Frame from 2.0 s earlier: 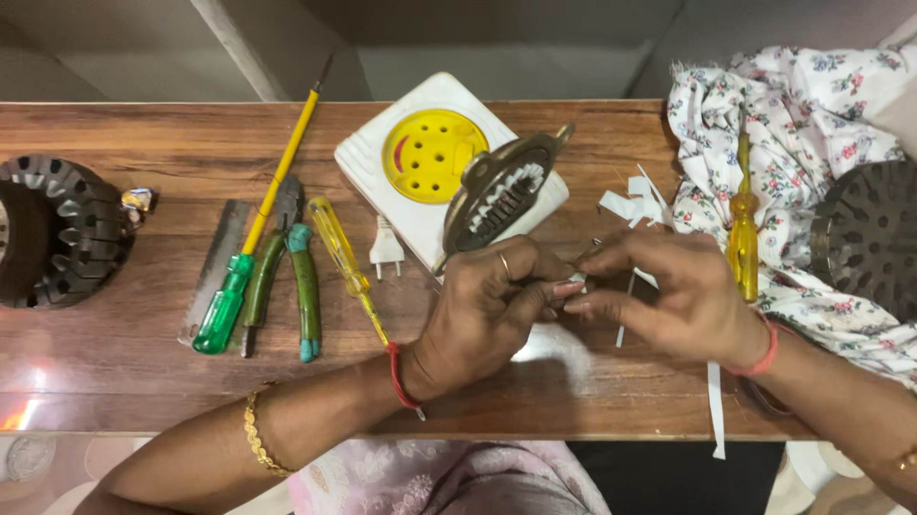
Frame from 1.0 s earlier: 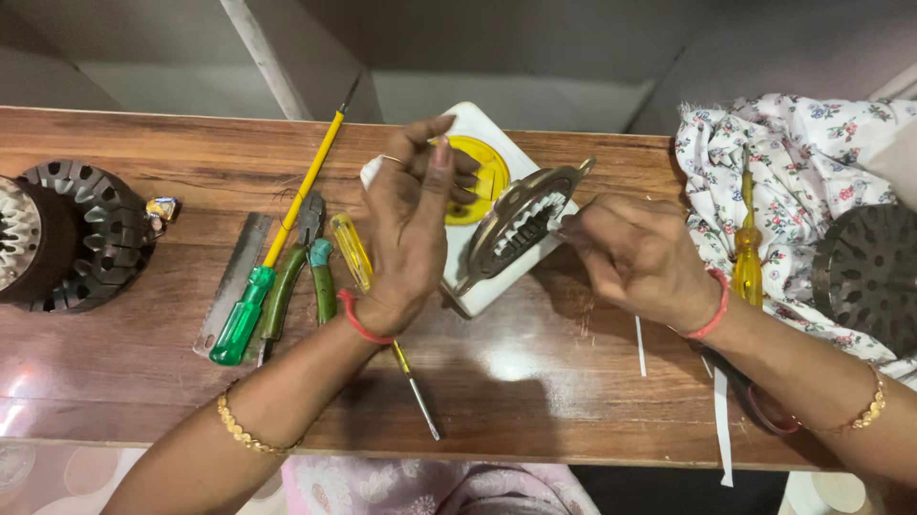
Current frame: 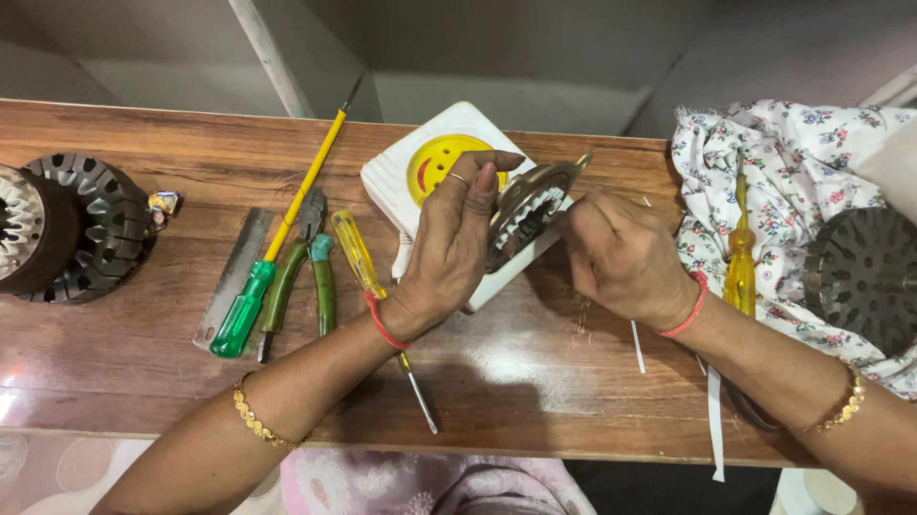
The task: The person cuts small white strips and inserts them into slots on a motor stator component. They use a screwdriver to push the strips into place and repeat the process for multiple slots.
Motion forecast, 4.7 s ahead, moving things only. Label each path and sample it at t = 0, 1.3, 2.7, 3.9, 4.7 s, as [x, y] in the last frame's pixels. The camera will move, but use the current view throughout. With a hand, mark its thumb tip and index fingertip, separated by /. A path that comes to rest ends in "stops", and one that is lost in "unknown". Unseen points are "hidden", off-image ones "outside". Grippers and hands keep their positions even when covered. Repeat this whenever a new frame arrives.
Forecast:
left hand: [486, 169]/[518, 171] [490, 168]/[528, 185] [490, 171]/[528, 186] [486, 168]/[527, 185] [531, 263]/[515, 147]
right hand: [581, 232]/[580, 231] [562, 242]/[570, 242] [570, 225]/[583, 226] [563, 208]/[562, 190] [717, 247]/[747, 221]

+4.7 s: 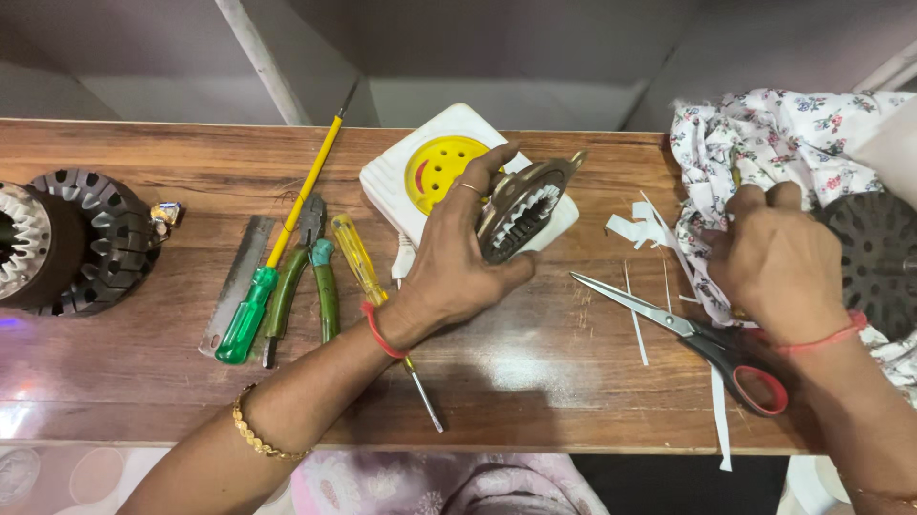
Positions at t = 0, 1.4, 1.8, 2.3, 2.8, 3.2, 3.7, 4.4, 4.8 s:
amber-handled tester screwdriver: hidden [626, 276] [595, 263] [555, 248] [573, 251] [664, 289] [728, 247] [782, 272] [782, 272]
left hand: [528, 258]/[508, 143] [519, 243]/[515, 172] [511, 241]/[492, 220] [510, 241]/[493, 213] [512, 240]/[495, 217] [519, 243]/[500, 215] [528, 293]/[502, 208] [592, 316]/[587, 285] [620, 284]/[605, 243]
right hand: [714, 235]/[743, 209] [682, 354]/[651, 299] [656, 341]/[614, 278] [618, 307]/[566, 268] [618, 304]/[571, 251] [686, 324]/[673, 282] [712, 244]/[734, 219] [629, 253]/[640, 232] [665, 229]/[671, 219]

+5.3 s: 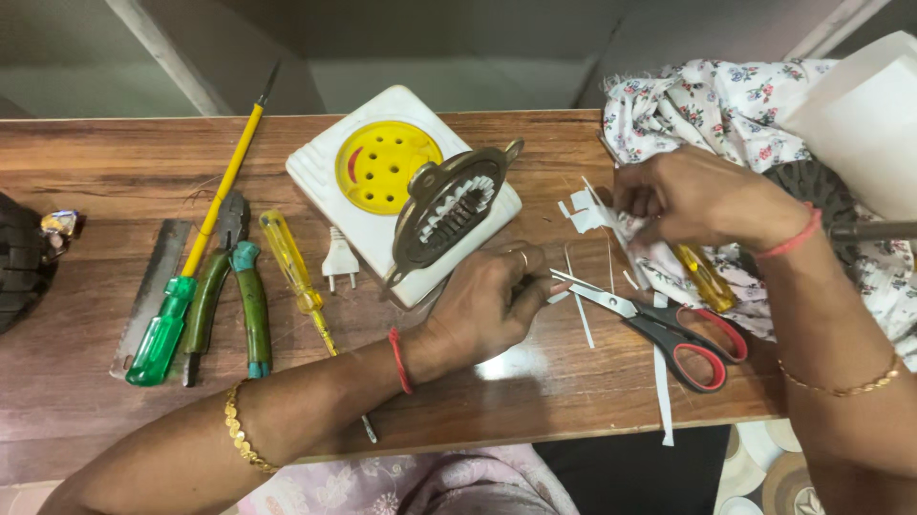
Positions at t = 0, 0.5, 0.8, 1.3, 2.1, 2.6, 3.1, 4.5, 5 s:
small white paper piece: hidden hidden hidden hidden hidden hidden [584, 200] [562, 269] [562, 272]
left hand: [548, 291]/[540, 291] [550, 293]/[537, 293] [550, 294]/[538, 291] [552, 300]/[533, 295] [554, 288]/[539, 291] [551, 292]/[543, 292] [549, 294]/[545, 288] [546, 277]/[555, 280] [551, 279]/[555, 281]
right hand: [628, 245]/[625, 208] [678, 200]/[648, 193] [662, 215]/[644, 215] [624, 208]/[618, 196] [597, 235]/[611, 215] [589, 233]/[607, 214] [577, 225]/[606, 206] [567, 284]/[573, 281] [566, 285]/[570, 281]

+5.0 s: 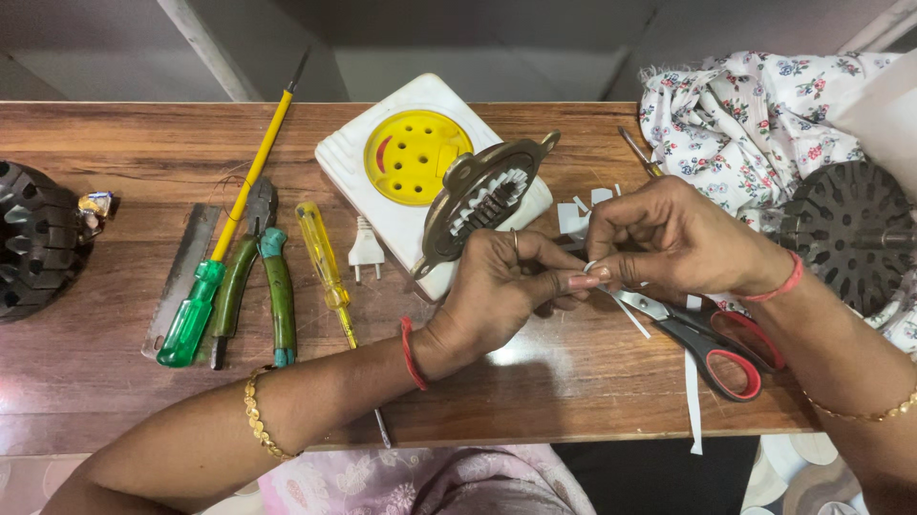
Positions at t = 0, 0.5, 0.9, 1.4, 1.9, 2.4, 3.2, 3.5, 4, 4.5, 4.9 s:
small white paper piece: [592, 267] [583, 264] [585, 275] [589, 275] [588, 266] [586, 257] [572, 270] [577, 265] [571, 264] [565, 263] [561, 276]
left hand: [580, 274]/[584, 277] [574, 269]/[577, 272] [584, 280]/[574, 288] [583, 286]/[576, 286] [549, 301]/[569, 298] [567, 263]/[573, 260] [555, 258]/[576, 258] [569, 261]/[575, 250] [583, 265]/[579, 266] [555, 243]/[555, 236] [568, 249]/[558, 259]
right hand: [596, 281]/[600, 277] [588, 283]/[599, 278] [593, 289]/[596, 285] [599, 294]/[598, 286] [601, 311]/[596, 302] [604, 276]/[603, 266] [596, 272]/[594, 270] [592, 271]/[596, 267] [591, 279]/[599, 270] [584, 262]/[596, 257] [579, 270]/[595, 273]

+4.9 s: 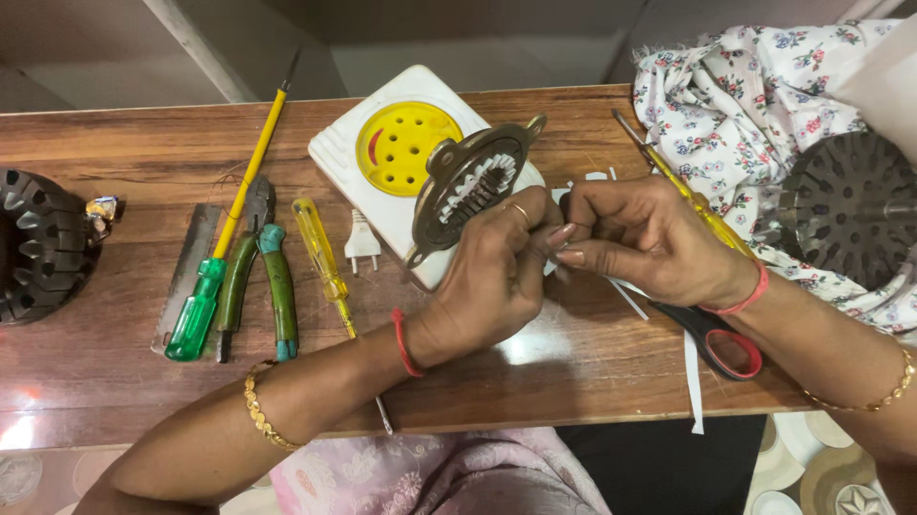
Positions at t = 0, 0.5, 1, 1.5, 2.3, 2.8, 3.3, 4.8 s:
scissors with black and red handles: [688, 315] [688, 315] [704, 347] [753, 300] [731, 310] [713, 285] [700, 272] [706, 275]
left hand: [557, 236]/[547, 246] [540, 265]/[549, 254] [533, 347]/[526, 324] [531, 338]/[539, 290] [541, 353]/[557, 263] [549, 360]/[526, 323] [557, 355]/[541, 306] [558, 366]/[534, 316]
right hand: [570, 256]/[586, 259] [609, 261]/[622, 238] [614, 292]/[599, 239] [646, 289]/[630, 246] [618, 306]/[602, 272] [607, 284]/[589, 268] [603, 288]/[582, 272] [601, 286]/[589, 274]

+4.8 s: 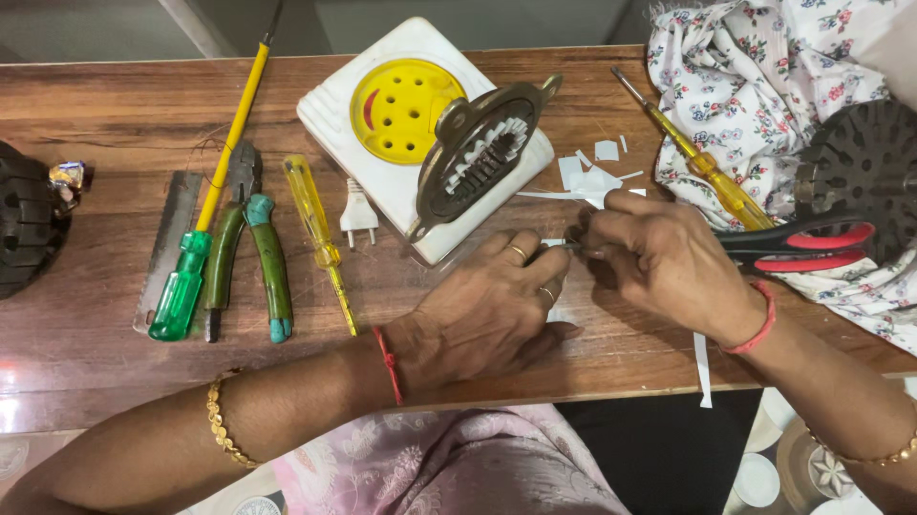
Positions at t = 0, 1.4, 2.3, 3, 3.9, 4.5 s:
scissors with black and red handles: [731, 246] [730, 267] [724, 263] [720, 266] [714, 269] [739, 275]
small white paper piece: [553, 242] [559, 241] hidden hidden [555, 261] [557, 238]
left hand: [566, 341]/[540, 290] [559, 332]/[572, 245] [547, 320]/[564, 193] [556, 333]/[568, 195] [561, 333]/[560, 194] [549, 285]/[565, 187]
right hand: [609, 259]/[597, 247] [615, 276]/[594, 248] [610, 279]/[591, 261] [609, 274]/[599, 263] [600, 279]/[587, 269] [620, 241]/[617, 234]

